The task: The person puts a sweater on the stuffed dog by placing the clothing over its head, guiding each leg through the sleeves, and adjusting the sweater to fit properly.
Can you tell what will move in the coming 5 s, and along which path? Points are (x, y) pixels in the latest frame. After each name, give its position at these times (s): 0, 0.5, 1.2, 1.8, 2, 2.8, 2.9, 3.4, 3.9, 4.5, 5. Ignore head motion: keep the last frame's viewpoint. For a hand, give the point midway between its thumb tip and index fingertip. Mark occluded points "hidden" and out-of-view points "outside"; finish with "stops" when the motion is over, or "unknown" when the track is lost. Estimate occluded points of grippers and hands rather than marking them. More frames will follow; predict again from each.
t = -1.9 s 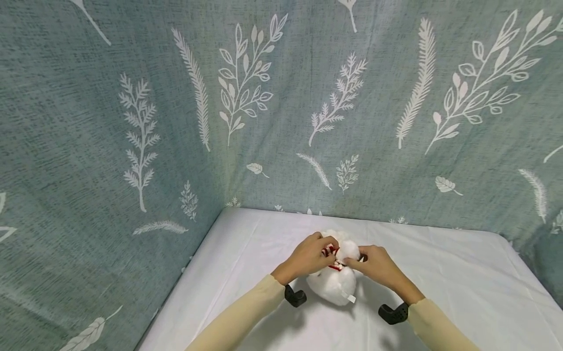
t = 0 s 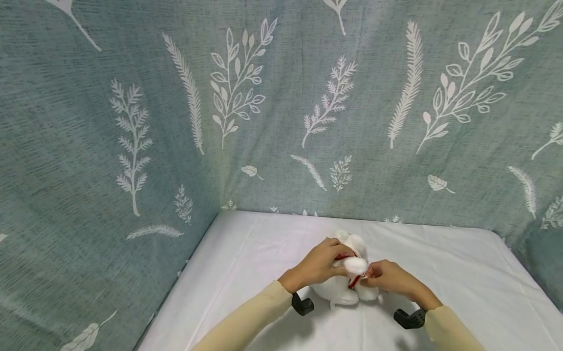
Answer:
red and white striped sweater: (354, 278) (356, 259) (355, 254) (364, 265) (365, 266) (361, 268) (361, 268) (359, 257) (354, 254) stops
left hand: (345, 265) (346, 270) (345, 266) (343, 263) (342, 263) (340, 259) (339, 259) (344, 260) (334, 242) (337, 252) (343, 246)
right hand: (356, 281) (353, 264) (352, 254) (362, 254) (364, 257) (362, 270) (362, 271) (352, 251) (350, 249) (351, 255) (352, 250)

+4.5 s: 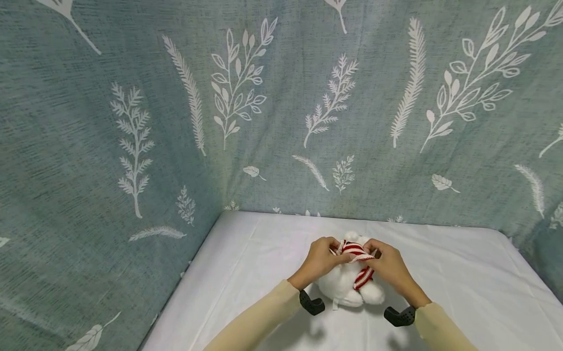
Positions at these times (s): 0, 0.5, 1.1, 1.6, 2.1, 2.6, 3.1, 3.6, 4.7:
red and white striped sweater: (356, 254) (356, 253) (355, 253) (362, 256) (355, 253) (349, 253) (347, 252) (347, 256) (345, 258)
left hand: (340, 253) (346, 247) (344, 255) (344, 253) (342, 246) (336, 236) (336, 239) (334, 244) (329, 249)
right hand: (354, 256) (355, 251) (350, 249) (359, 256) (347, 251) (345, 253) (344, 251) (341, 254) (352, 255)

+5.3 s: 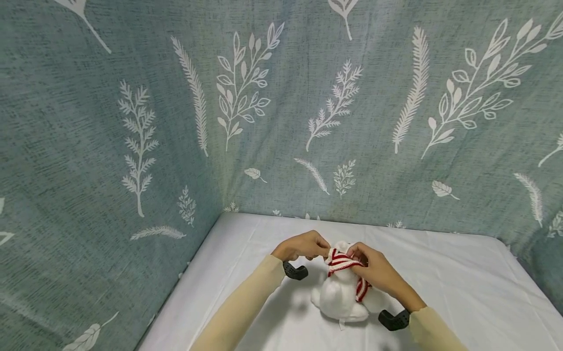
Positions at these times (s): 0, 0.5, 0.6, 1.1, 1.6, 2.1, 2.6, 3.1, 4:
red and white striped sweater: (343, 262) (342, 267) (340, 266) (339, 270) (340, 273) (344, 264) (341, 265) (337, 268) (335, 266)
left hand: (322, 255) (329, 258) (328, 259) (316, 265) (318, 270) (318, 255) (318, 254) (323, 261) (317, 262)
right hand: (342, 261) (344, 267) (346, 265) (344, 267) (341, 268) (358, 261) (335, 266) stops

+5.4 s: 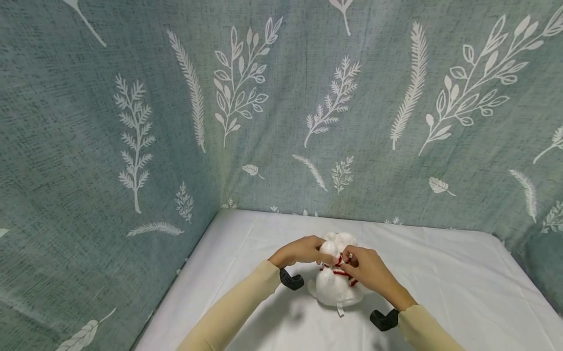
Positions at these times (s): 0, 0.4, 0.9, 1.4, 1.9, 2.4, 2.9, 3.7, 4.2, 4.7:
white stuffed dog: (336, 274) (337, 272) (337, 270) (343, 245) (344, 253) (337, 253) (323, 252) stops
red and white striped sweater: (340, 266) (343, 266) (339, 262) (344, 251) (342, 269) (335, 266) (325, 260) (324, 260) (323, 258) (328, 257)
left hand: (324, 260) (326, 250) (311, 253) (316, 246) (316, 256) (313, 251) (303, 242) (319, 229) (311, 234) (302, 232)
right hand: (334, 264) (341, 256) (340, 265) (348, 252) (345, 272) (337, 267) (319, 272) (334, 247) (332, 251) (344, 257)

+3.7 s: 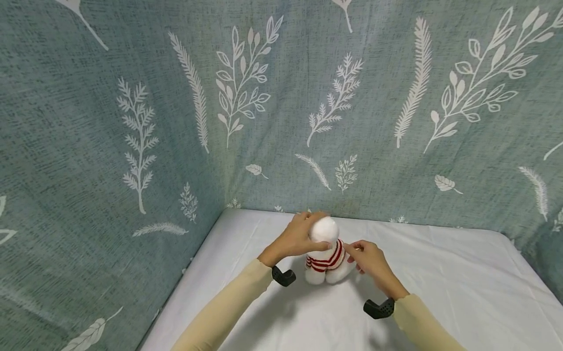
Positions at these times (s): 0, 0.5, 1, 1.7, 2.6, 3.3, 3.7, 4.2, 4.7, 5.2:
white stuffed dog: (327, 254) (326, 254) (326, 255) (326, 256) (332, 259) (332, 260) stops
red and white striped sweater: (327, 259) (327, 258) (331, 256) (330, 255) (335, 259) (337, 258) stops
left hand: (322, 228) (314, 233) (305, 232) (311, 244) (319, 249) (320, 250) (318, 251) (322, 252) stops
right hand: (338, 246) (336, 250) (348, 257) (347, 256) (339, 247) (341, 245) (346, 246) (343, 250) (349, 251) (350, 247)

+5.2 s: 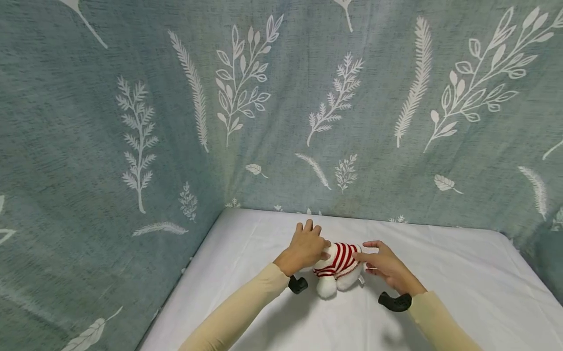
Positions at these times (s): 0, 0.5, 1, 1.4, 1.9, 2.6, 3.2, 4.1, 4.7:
left hand: (323, 251) (314, 256) (308, 254) (309, 253) (306, 254) (315, 250) (320, 249) (332, 254) (298, 244)
right hand: (350, 247) (349, 256) (349, 265) (336, 272) (352, 274) (337, 270) (336, 261) (348, 250) (346, 257)

